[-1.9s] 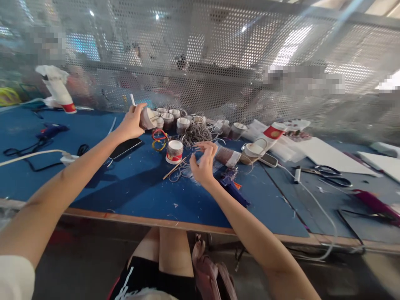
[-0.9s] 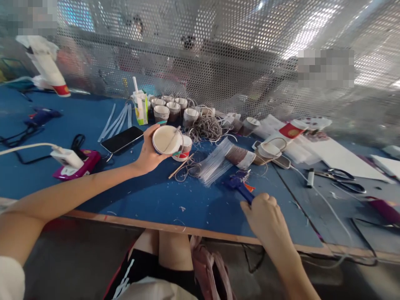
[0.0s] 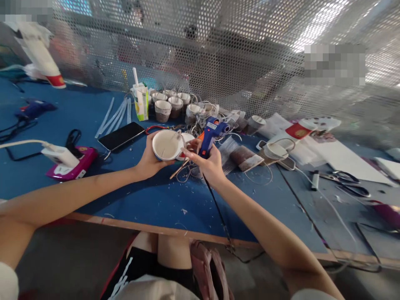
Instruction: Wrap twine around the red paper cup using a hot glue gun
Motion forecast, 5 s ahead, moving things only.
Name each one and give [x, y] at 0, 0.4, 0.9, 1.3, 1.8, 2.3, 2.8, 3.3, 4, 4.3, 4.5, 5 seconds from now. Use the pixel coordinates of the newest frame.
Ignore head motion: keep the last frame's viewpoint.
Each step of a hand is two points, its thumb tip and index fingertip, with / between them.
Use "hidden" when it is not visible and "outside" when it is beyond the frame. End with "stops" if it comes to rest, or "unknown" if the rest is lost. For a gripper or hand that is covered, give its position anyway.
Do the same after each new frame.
twine-wrapped paper cup: [168, 145] [169, 148] [169, 149] [164, 142] [180, 153] [172, 152] [168, 156] [162, 158] [159, 153] [158, 152] [158, 152] [163, 152]
blue hot glue gun: [212, 133] [209, 138] [231, 127] [247, 118] [247, 121] [243, 126] [243, 130] [231, 144] [227, 148] stops
left hand: [176, 163]/[162, 133] [176, 166]/[164, 135] [176, 166]/[164, 137] [174, 160]/[162, 132] [180, 167]/[181, 141] [166, 153]/[173, 140] [158, 165]/[172, 144] [154, 166]/[167, 147] [166, 166]/[158, 137] [165, 165]/[156, 135] [165, 168]/[156, 135] [160, 159]/[168, 140]
right hand: [186, 152]/[196, 148] [188, 157]/[200, 159] [206, 137]/[219, 146] [225, 129]/[232, 133] [230, 127]/[235, 136] [228, 129]/[227, 137] [228, 134]/[228, 132] [220, 153]/[217, 150] [220, 151]/[215, 150] [219, 150]/[213, 150] [219, 150]/[213, 150] [220, 148]/[212, 155]

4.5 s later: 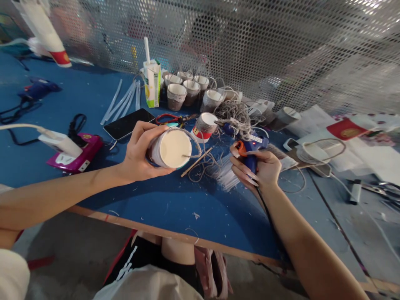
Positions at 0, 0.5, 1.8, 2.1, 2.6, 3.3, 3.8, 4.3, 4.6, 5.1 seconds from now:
blue hot glue gun: [251, 148] [252, 148] [214, 161] [214, 161] [215, 163] stops
small tangle of twine: [242, 128] [241, 131] [196, 158] stops
left hand: [178, 166]/[170, 127] [171, 155]/[182, 133] [185, 174]/[178, 148] [184, 173]/[178, 158] [184, 169]/[170, 164] [183, 167]/[177, 168] stops
right hand: [247, 150]/[238, 149] [248, 147]/[235, 154] [197, 169]/[205, 173] [197, 168]/[204, 172] [197, 169]/[205, 175] [196, 170]/[206, 172] [197, 170]/[204, 173] [201, 173]/[207, 175] [203, 172]/[209, 175] [203, 173]/[211, 177]

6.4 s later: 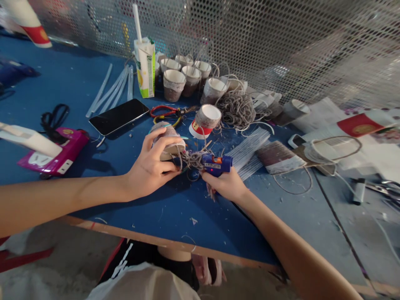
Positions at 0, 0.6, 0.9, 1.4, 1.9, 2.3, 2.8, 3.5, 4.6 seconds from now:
twine-wrapped paper cup: [169, 141] [169, 141] [168, 141] [169, 141] [169, 142] [170, 143] [172, 140] [177, 137] [165, 132]
blue hot glue gun: [217, 163] [217, 163] [215, 162] [216, 162] [217, 162] [223, 164] [227, 158] [230, 156] [257, 154]
small tangle of twine: [194, 158] [195, 158] [194, 158] [194, 158] [194, 159] [198, 159] [204, 152] [208, 151] [236, 141]
left hand: [178, 166]/[173, 168] [177, 166]/[174, 169] [179, 165]/[174, 170] [178, 166]/[173, 169] [178, 166]/[173, 169] [177, 160]/[174, 163] [171, 159]/[167, 153] [170, 146]/[184, 126] [122, 42]/[115, 31]

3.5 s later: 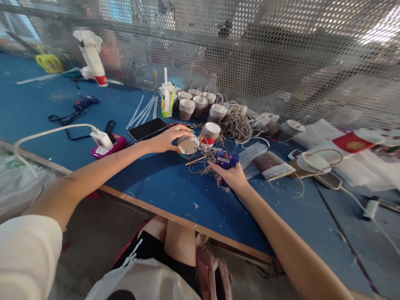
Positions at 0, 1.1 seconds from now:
twine-wrapped paper cup: [187, 142] [179, 139]
blue hot glue gun: [226, 159] [244, 157]
small tangle of twine: [209, 155] [228, 147]
left hand: [182, 151]/[192, 137] [156, 86]/[152, 80]
right hand: [207, 163]/[211, 166] [221, 155]/[225, 162]

